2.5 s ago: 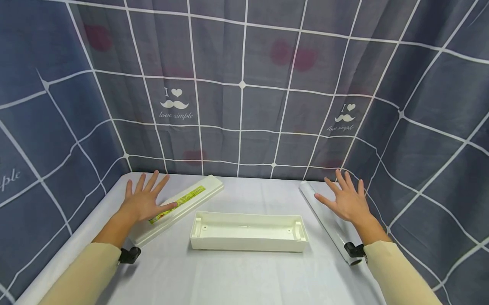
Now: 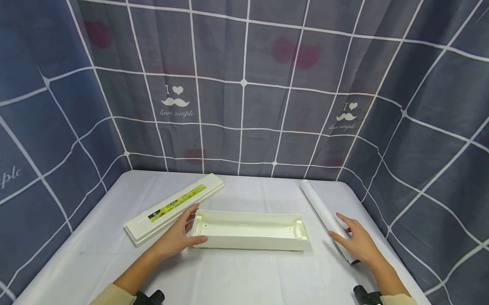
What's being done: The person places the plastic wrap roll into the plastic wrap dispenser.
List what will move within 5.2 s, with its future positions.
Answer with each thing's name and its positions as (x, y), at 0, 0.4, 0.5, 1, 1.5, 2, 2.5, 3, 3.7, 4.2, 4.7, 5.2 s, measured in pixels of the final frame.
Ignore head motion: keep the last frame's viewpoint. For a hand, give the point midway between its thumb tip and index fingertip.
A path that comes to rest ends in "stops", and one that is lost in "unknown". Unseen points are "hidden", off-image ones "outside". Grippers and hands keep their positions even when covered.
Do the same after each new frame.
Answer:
white plastic wrap roll: (329, 219) (329, 219) (329, 219) (329, 219) (329, 219) (329, 220) (328, 220) (326, 218) (319, 208) (309, 202) (301, 196) (292, 197)
right hand: (334, 226) (335, 229) (335, 230) (335, 230) (335, 230) (336, 231) (336, 231) (335, 229) (328, 219) (320, 214) (313, 210) (306, 211)

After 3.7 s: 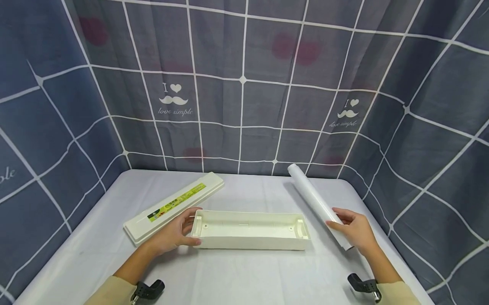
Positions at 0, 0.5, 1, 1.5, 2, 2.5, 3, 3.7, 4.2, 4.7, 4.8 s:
white plastic wrap roll: (320, 207) (309, 201) (301, 195) (292, 196) (285, 196) (277, 197) (271, 202) (263, 210) (258, 217) (255, 222) (255, 222)
right hand: (329, 218) (321, 212) (314, 209) (307, 210) (302, 209) (295, 208) (290, 210) (284, 216) (281, 221) (278, 226) (278, 226)

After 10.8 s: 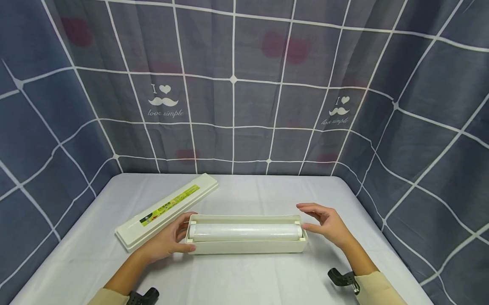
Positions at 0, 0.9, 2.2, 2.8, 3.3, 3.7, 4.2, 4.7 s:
left hand: (193, 233) (192, 233) (169, 240) (152, 242) (140, 240) (135, 238) (132, 238) (129, 235)
right hand: (301, 221) (300, 227) (296, 231) (296, 232) unknown

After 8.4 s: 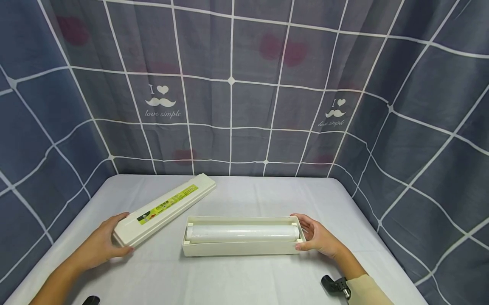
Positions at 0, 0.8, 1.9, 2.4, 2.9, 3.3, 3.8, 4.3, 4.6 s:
white dispenser lid with green label: (167, 208) (168, 207) (169, 197) (178, 196) (193, 195) (203, 196) (218, 200) (231, 204) (234, 207)
left hand: (127, 234) (127, 232) (125, 226) (131, 226) (145, 222) (156, 221) (170, 221) (182, 223) (185, 224)

